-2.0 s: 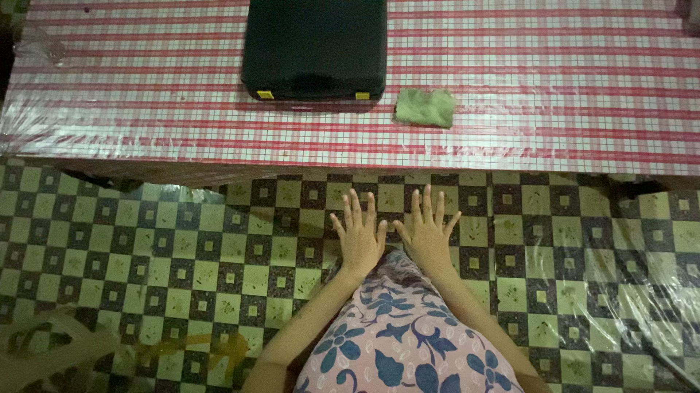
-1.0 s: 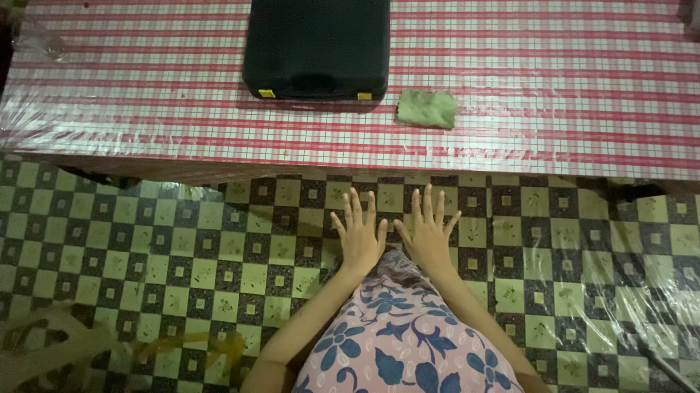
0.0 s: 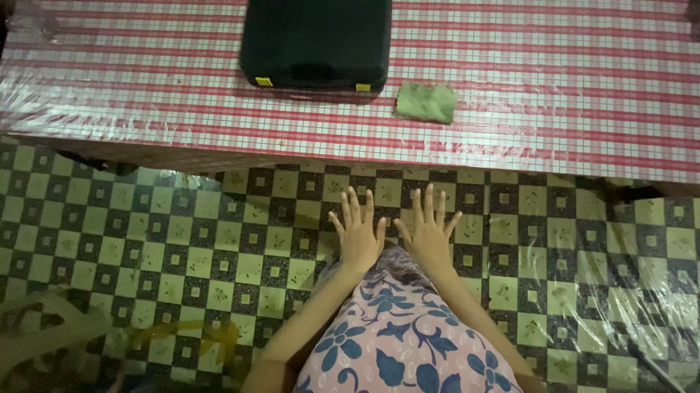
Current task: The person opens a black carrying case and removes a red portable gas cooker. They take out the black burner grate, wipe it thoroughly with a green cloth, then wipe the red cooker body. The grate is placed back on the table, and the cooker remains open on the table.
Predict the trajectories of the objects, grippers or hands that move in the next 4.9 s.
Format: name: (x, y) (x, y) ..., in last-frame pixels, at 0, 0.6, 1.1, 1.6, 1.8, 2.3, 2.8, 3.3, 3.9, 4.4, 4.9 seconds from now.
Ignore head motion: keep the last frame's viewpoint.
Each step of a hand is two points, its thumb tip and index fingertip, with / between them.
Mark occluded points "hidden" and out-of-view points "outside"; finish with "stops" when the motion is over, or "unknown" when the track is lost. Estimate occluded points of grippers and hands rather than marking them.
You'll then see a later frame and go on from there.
black carrying case: (316, 39) (316, 39) (316, 39) (309, 38) outside (345, 8) (345, 25) outside stops
red portable gas cooker: hidden hidden hidden hidden (325, 76) (325, 76) (325, 76) (332, 68) (320, 76) (323, 62) (402, 57)
left hand: (384, 218)/(368, 192) (362, 193)/(345, 162) (286, 135)/(244, 105) (247, 104)/(207, 70) (231, 20)/outside (267, 8)/outside (276, 21)/(276, 4) (271, 90)/(264, 82) (274, 106)/(254, 86) (274, 98)/(252, 71) (344, 95)/(322, 61)
right hand: (396, 222)/(418, 191) (389, 214)/(398, 176) (389, 147)/(408, 105) (388, 114)/(423, 86) (409, 29)/outside outside (417, 15)/(418, 6) (393, 94)/(416, 90) (372, 94)/(402, 91) (383, 86)/(426, 75) (456, 84)/(486, 84)

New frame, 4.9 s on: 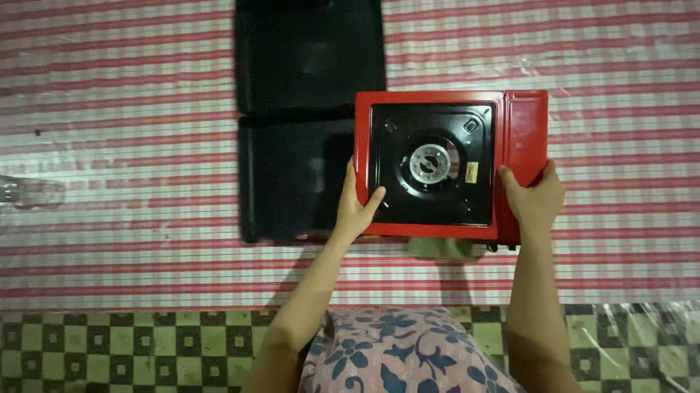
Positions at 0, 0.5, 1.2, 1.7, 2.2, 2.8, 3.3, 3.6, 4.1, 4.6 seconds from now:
black carrying case: (310, 114) (310, 114) (310, 114) (328, 110) (331, 107) (338, 111) (336, 109) (342, 111) (339, 105) (344, 147)
red portable gas cooker: (451, 166) (498, 151) (480, 145) stops
left hand: (383, 190)/(356, 157) (426, 174)/(400, 146) (365, 166)/(344, 145) (258, 204)/(252, 199) (258, 205)/(256, 200) (263, 203)/(261, 199) (264, 203)/(262, 201) (264, 201)/(263, 202) (267, 199)/(267, 203) (257, 201)/(265, 205)
right hand: (501, 169)/(533, 166) (532, 157)/(559, 156) (481, 110)/(501, 91) (380, 72)/(391, 56) (408, 80)/(417, 58) (412, 103)/(436, 67) (400, 78)/(420, 59) (409, 70)/(413, 60) (412, 76)/(422, 43) (423, 132)/(428, 113)

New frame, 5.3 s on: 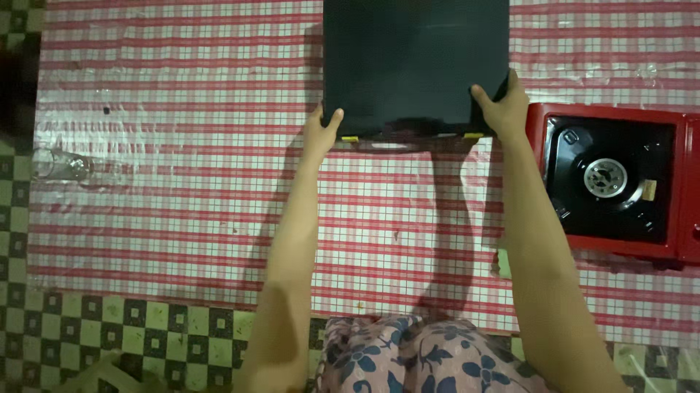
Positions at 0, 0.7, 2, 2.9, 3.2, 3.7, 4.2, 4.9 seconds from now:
black carrying case: (416, 66) (517, 120) stops
red portable gas cooker: (620, 182) (620, 182) (626, 208) (493, 229) (495, 232) (500, 250) stops
black square burner grate: (608, 178) (608, 178) (608, 178) (608, 178) (608, 178) (490, 248) (479, 245) (522, 234)
left hand: (342, 111)/(332, 107) (442, 148)/(425, 120) (462, 195)/(442, 177) (390, 221)/(374, 207) (393, 222)/(376, 207) (389, 222)/(370, 204) (394, 228)/(390, 204) (400, 214)/(388, 189)
right hand: (473, 88)/(499, 71) (539, 126)/(560, 107) (621, 205)/(651, 201) (518, 220)/(552, 213) (520, 221)/(553, 215) (446, 252)/(456, 238) (439, 246)/(449, 237) (508, 246)/(508, 237)

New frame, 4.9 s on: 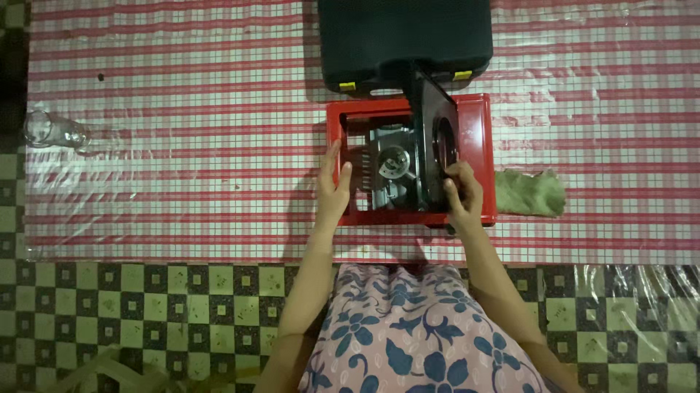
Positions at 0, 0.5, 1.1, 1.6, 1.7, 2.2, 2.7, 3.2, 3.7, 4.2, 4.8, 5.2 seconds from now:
black square burner grate: (434, 142) (419, 176) (418, 158) (477, 142) (483, 146) (481, 153) (481, 156) (489, 154) (486, 153) stops
green cloth: (529, 193) (529, 193) (495, 190) (576, 157) (598, 145) (550, 122) (542, 127) (543, 128) (538, 123) (540, 130) (537, 123) (535, 158)
left hand: (348, 162)/(338, 141) (332, 163)/(333, 138) (347, 169)/(358, 167) (459, 170)/(448, 164) (471, 173)/(457, 168) (481, 176)/(465, 167) (476, 175)/(447, 173) (507, 201)/(483, 151) (501, 203)/(481, 157) stops
right hand: (445, 180)/(446, 175) (441, 179)/(422, 183) (489, 183)/(494, 166) (581, 156)/(585, 156) (602, 146)/(607, 141) (542, 136)/(543, 123) (531, 144)/(535, 131) (533, 147)/(540, 131) (534, 137)/(535, 130) (536, 138)/(538, 128) (537, 126)/(541, 115) (543, 161)/(544, 153)

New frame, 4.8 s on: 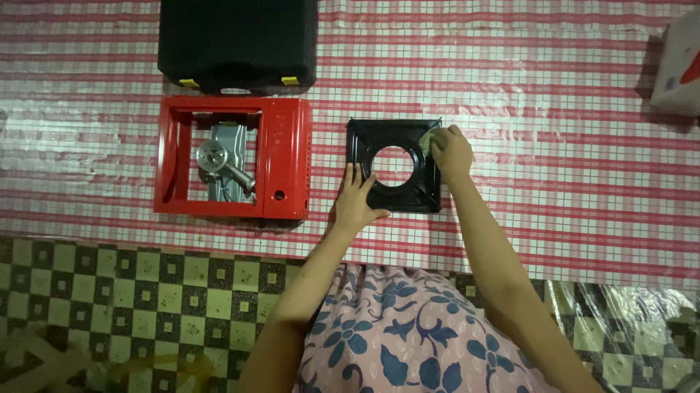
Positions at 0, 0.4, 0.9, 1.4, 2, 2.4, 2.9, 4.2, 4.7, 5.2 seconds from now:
green cloth: (430, 141) (431, 175) (431, 181) (407, 205) (398, 207) (414, 204) (376, 204) (354, 165) (377, 111) (369, 125)
left hand: (390, 218)/(374, 174) (390, 215)/(372, 172) (387, 218)/(373, 175) (372, 220)/(365, 172) (370, 220)/(366, 174) (372, 220)/(367, 175) (369, 218)/(363, 170) (360, 203)/(352, 182) (366, 198)/(350, 185) (370, 191)/(344, 182)
right hand: (432, 143)/(435, 133) (438, 179)/(442, 170) (436, 184)/(436, 176) (402, 215)/(408, 210) (397, 213)/(407, 200) (414, 215)/(423, 204) (383, 208)/(386, 202) (349, 181)/(354, 176) (379, 124)/(384, 122) (381, 128)/(376, 128)

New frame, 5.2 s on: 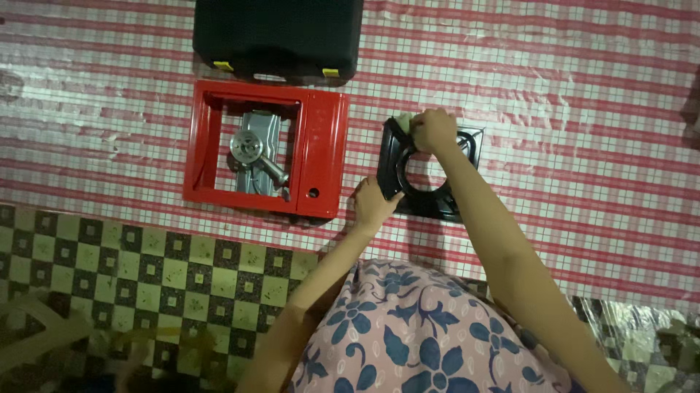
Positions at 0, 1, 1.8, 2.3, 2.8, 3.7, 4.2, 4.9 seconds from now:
green cloth: (406, 123) (425, 131) (453, 134) (466, 161) (465, 163) (468, 166) (467, 187) (470, 169)
right hand: (419, 128)/(413, 128) (426, 137)/(429, 128) (455, 121)/(462, 120) (467, 164)/(471, 155) (466, 163)/(469, 155) (471, 167)/(470, 159) (466, 198)/(469, 188) (475, 165)/(477, 155)

